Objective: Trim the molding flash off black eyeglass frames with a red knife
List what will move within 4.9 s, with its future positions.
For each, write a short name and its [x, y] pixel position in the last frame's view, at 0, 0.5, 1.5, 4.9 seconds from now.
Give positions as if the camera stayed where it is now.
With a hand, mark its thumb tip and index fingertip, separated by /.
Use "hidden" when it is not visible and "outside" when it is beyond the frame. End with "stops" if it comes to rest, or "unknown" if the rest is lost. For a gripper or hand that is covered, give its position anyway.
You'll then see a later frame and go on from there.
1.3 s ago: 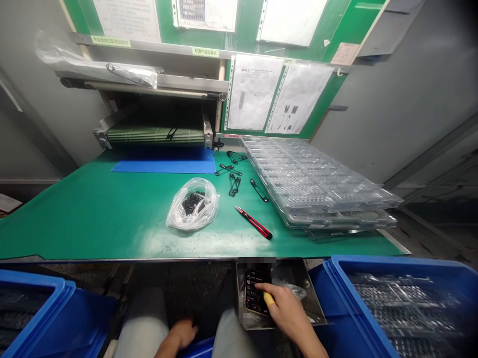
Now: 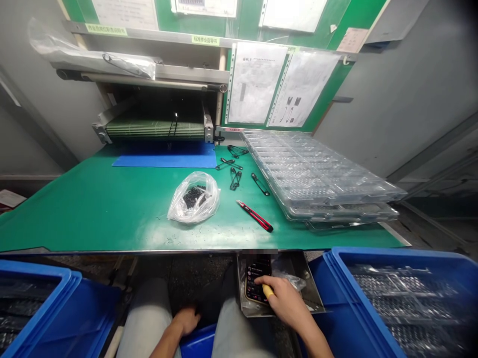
red utility knife: [255, 217] [255, 217] [255, 217] [247, 203]
black plastic frame: [173, 126] [173, 126] [173, 126] [143, 201]
left hand: [203, 314]/[200, 308] [203, 315]/[200, 308] [202, 314]/[200, 307] [180, 213]/[189, 221]
right hand: [267, 288]/[255, 281] [264, 282]/[260, 270] [266, 287]/[258, 282] [244, 204]/[245, 204]

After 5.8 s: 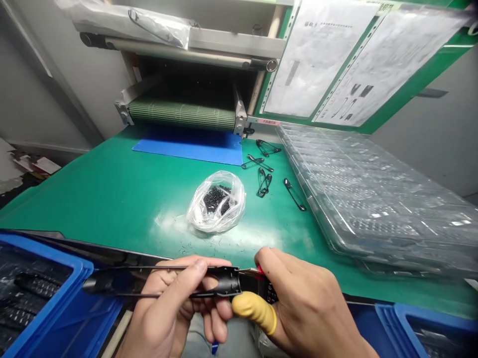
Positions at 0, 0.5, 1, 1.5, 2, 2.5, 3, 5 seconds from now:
red utility knife: [263, 275] [256, 286] [248, 313] [254, 303] [257, 299] [242, 303] [248, 303] [229, 320]
black plastic frame: [163, 281] [148, 295] [171, 300] [195, 305] hidden hidden [163, 313] [204, 300]
left hand: [216, 260]/[233, 267] [214, 269]/[230, 275] unknown
right hand: [238, 296]/[266, 290] [233, 298]/[259, 297] [219, 334]/[252, 338] [220, 329]/[261, 321] [230, 299]/[254, 316] [228, 324]/[243, 328] [236, 306]/[243, 333] [215, 337]/[225, 322]

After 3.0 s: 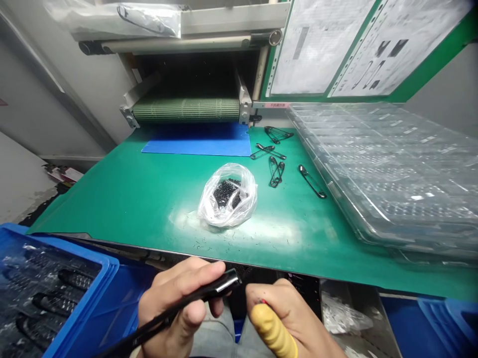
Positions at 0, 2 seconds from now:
red utility knife: [264, 301] [245, 318]
black plastic frame: [172, 314] [216, 298]
left hand: [215, 302]/[220, 267] [222, 252]/[200, 314]
right hand: [250, 306]/[261, 331] [230, 337]/[241, 319]

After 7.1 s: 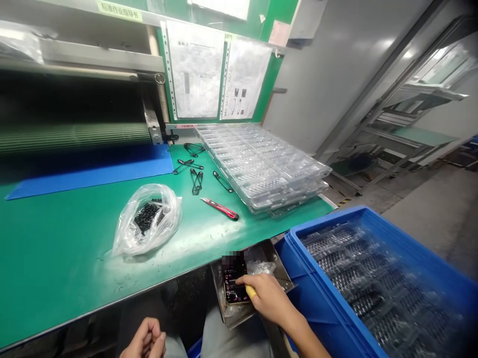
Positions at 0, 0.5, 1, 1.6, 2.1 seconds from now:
right hand: [249, 289]/[237, 283] [253, 297]/[234, 299] [248, 284]/[231, 281] [245, 281]/[239, 280] [246, 283]/[240, 281]

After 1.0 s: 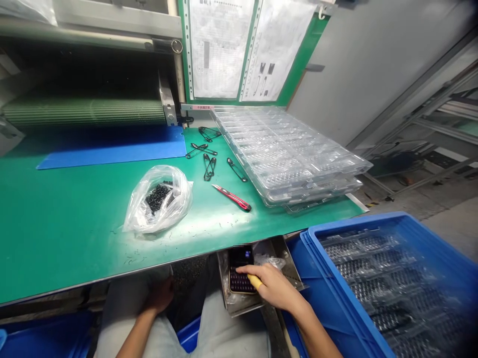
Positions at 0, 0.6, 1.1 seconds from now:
right hand: [255, 276]/[237, 270] [252, 272]/[245, 270] [253, 275]/[247, 272]

